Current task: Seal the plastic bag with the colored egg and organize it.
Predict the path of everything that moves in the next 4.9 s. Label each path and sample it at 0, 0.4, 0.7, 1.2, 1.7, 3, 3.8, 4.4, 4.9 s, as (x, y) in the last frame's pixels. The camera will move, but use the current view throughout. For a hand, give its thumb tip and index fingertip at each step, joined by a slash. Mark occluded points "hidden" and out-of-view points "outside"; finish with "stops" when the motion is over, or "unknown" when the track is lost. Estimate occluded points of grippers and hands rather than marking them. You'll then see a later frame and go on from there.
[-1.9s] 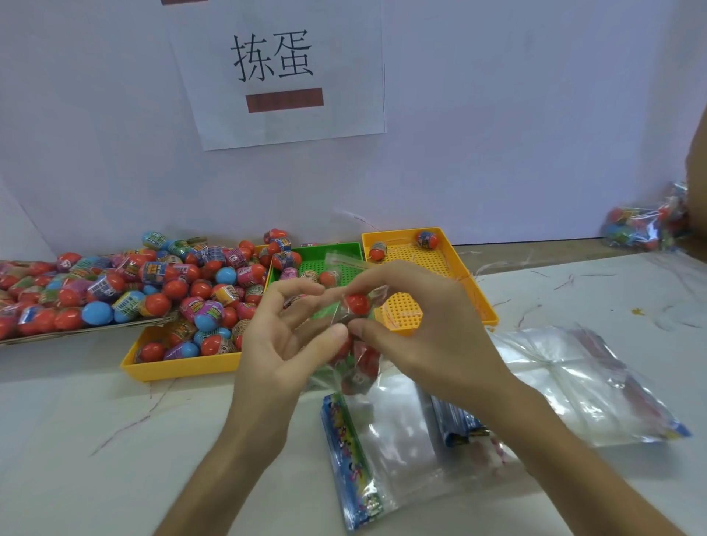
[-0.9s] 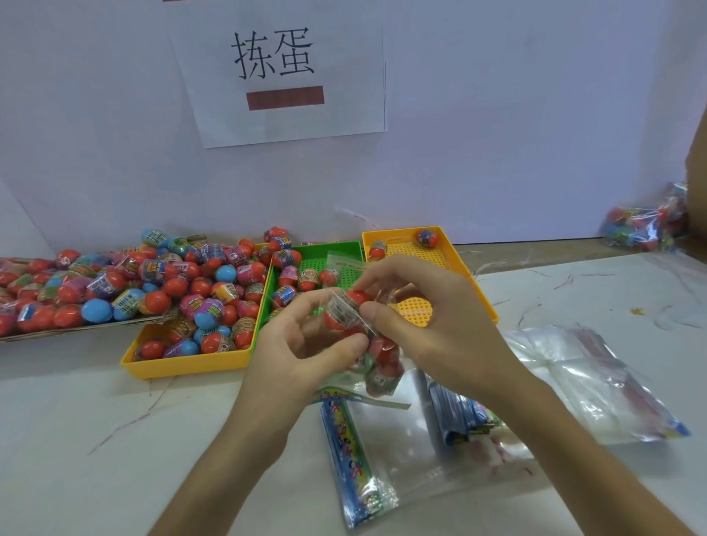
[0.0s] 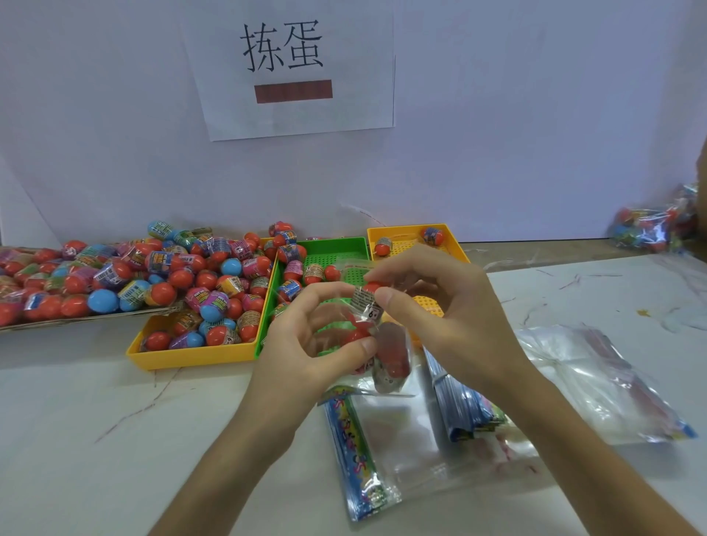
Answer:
clear plastic bag of colored eggs: (370, 335) (368, 348) (347, 331) (360, 318) (358, 319) (349, 337) (362, 355) (368, 343) (364, 350)
left hand: (375, 347)/(363, 296) (373, 343)/(364, 295) (347, 320)/(332, 274) (377, 341)/(365, 303) (356, 310)/(363, 289) (380, 334)/(346, 255) (319, 296)/(332, 296) (358, 318)/(359, 308) (315, 297)/(330, 292)
right hand: (378, 292)/(367, 281) (369, 300)/(350, 302) (360, 303)/(385, 221) (363, 285)/(364, 274) (364, 315)/(367, 279) (356, 312)/(363, 304) (380, 298)/(386, 278) (389, 285)/(397, 259) (385, 298)/(391, 264)

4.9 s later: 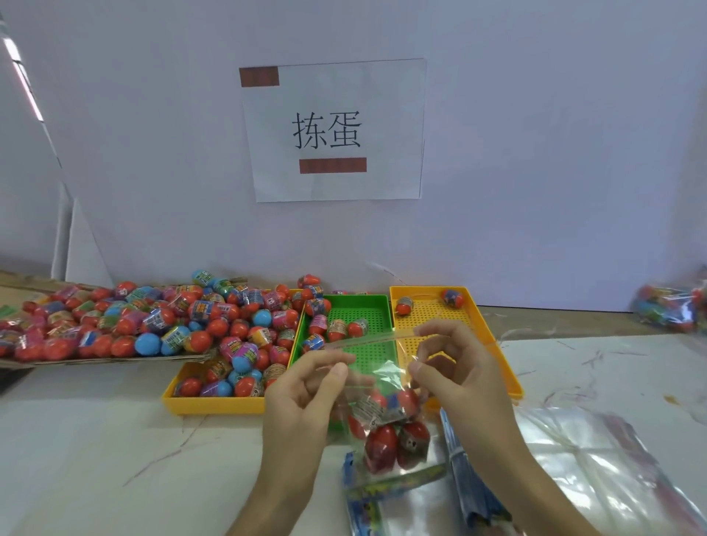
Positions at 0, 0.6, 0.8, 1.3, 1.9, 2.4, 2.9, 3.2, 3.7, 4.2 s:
clear plastic bag of colored eggs: (384, 420) (389, 463) (391, 472) (395, 489) (403, 490) (398, 489) (399, 496) (401, 497) (402, 486) (330, 412)
thin clear adhesive backing strip: hidden hidden hidden hidden hidden hidden hidden hidden (405, 376) (492, 336)
left hand: (342, 363)/(357, 361) (381, 382)/(395, 374) (384, 396)/(402, 389) (390, 399)/(401, 405) (392, 406)/(401, 411) (386, 398)/(399, 394) (389, 402)/(400, 412) (387, 403)/(391, 418) (382, 395)/(390, 408) (284, 348)/(307, 352)
right hand: (406, 367)/(414, 338) (378, 377)/(373, 367) (376, 381)/(371, 373) (385, 386)/(381, 388) (426, 350)/(427, 363) (379, 386)/(375, 380) (389, 390)/(386, 395) (387, 388)/(385, 393) (415, 361)/(415, 368) (518, 323)/(518, 330)

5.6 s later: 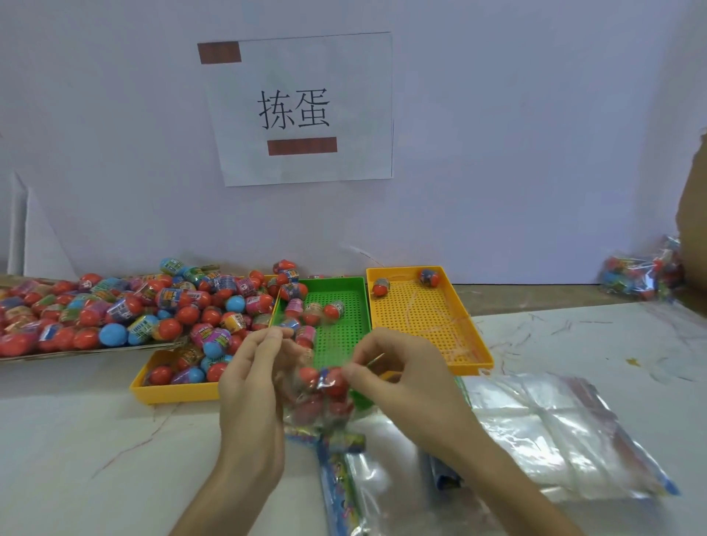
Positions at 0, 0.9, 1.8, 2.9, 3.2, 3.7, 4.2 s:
clear plastic bag of colored eggs: (320, 395) (349, 370) (355, 383) (346, 385) (346, 384) (338, 389) (233, 369)
left hand: (280, 326)/(299, 336) (309, 336)/(313, 345) (305, 350)/(333, 355) (309, 353)/(308, 397) (306, 352)/(304, 402) (301, 381)/(283, 390) (310, 384)/(294, 383)
right hand: (340, 369)/(351, 374) (382, 328)/(383, 335) (391, 330)/(372, 328) (385, 337)/(361, 345) (387, 337)/(394, 383) (384, 366)/(386, 393) (375, 370)/(359, 384)

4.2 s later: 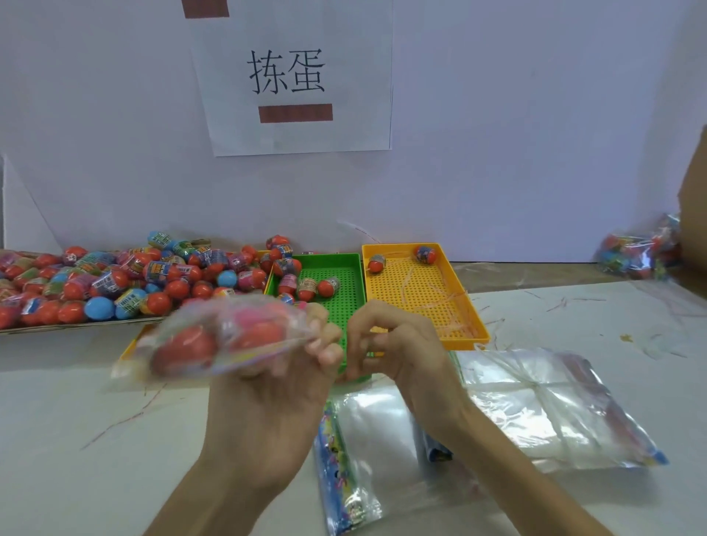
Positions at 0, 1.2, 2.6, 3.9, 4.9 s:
clear plastic bag of colored eggs: (221, 337) (366, 301) (352, 338) (354, 327) (343, 346)
left hand: (303, 354)/(287, 353) (312, 332)/(350, 311) (361, 337)/(351, 360) (327, 326)/(336, 331) (350, 337)/(352, 307)
right hand: (370, 343)/(354, 356) (381, 297)/(350, 284) (354, 326)/(335, 282) (364, 303)/(362, 288) (350, 327)/(348, 303)

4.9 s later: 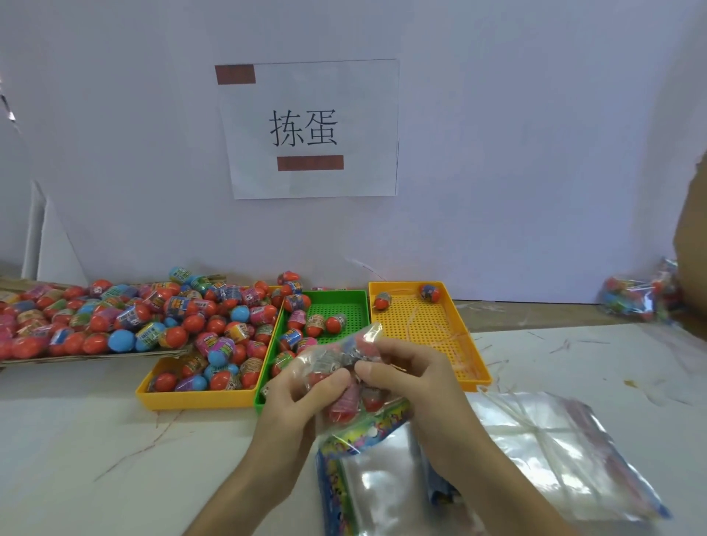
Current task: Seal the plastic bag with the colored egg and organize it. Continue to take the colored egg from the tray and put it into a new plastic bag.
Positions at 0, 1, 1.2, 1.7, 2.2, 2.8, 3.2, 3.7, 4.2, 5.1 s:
clear plastic bag of colored eggs: (348, 387) (328, 423) (342, 365) (480, 297) hidden hidden hidden hidden hidden hidden
clear plastic bag with printed header: hidden hidden hidden (392, 469) (392, 469) (392, 469) (383, 461) (351, 404) (353, 391) (349, 384)
right hand: (355, 369)/(353, 345) (350, 399)/(319, 391) (364, 354)/(340, 354) (507, 296)/(494, 283) (493, 314)/(475, 312) (426, 366)/(421, 372) (427, 365)/(419, 371) (428, 364)/(421, 372) (385, 385)/(385, 342) (393, 359)/(391, 358)

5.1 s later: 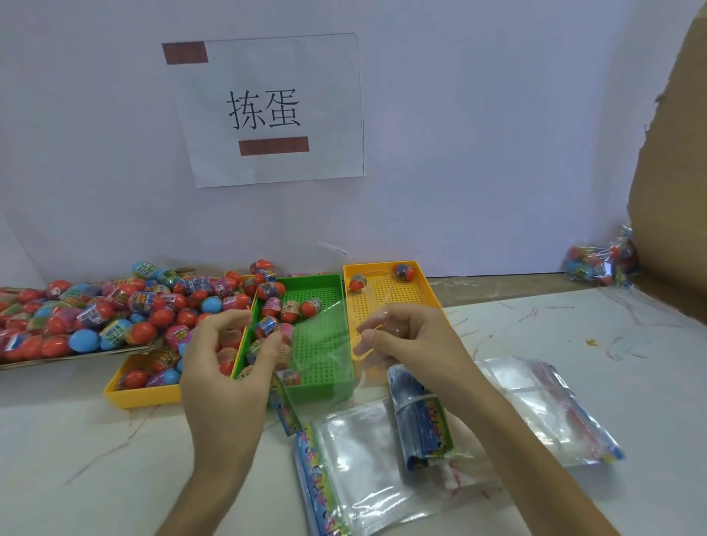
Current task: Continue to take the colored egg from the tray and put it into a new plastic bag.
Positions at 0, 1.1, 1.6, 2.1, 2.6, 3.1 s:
clear plastic bag with printed header: (315, 359) (318, 393) (309, 376) (256, 385) (264, 379) (282, 395)
red toy egg with blue wrapper: hidden hidden hidden hidden (336, 303) (293, 370)
left hand: (277, 333)/(257, 323) (334, 376)/(323, 396) (306, 367)/(285, 397) (263, 365)/(282, 382) (261, 360)/(276, 386) (272, 357)/(283, 377)
right hand: (366, 336)/(363, 335) (351, 341)/(340, 347) (372, 322)/(358, 333) (288, 365)/(283, 362) (333, 308)/(339, 284) (299, 361)/(290, 356)

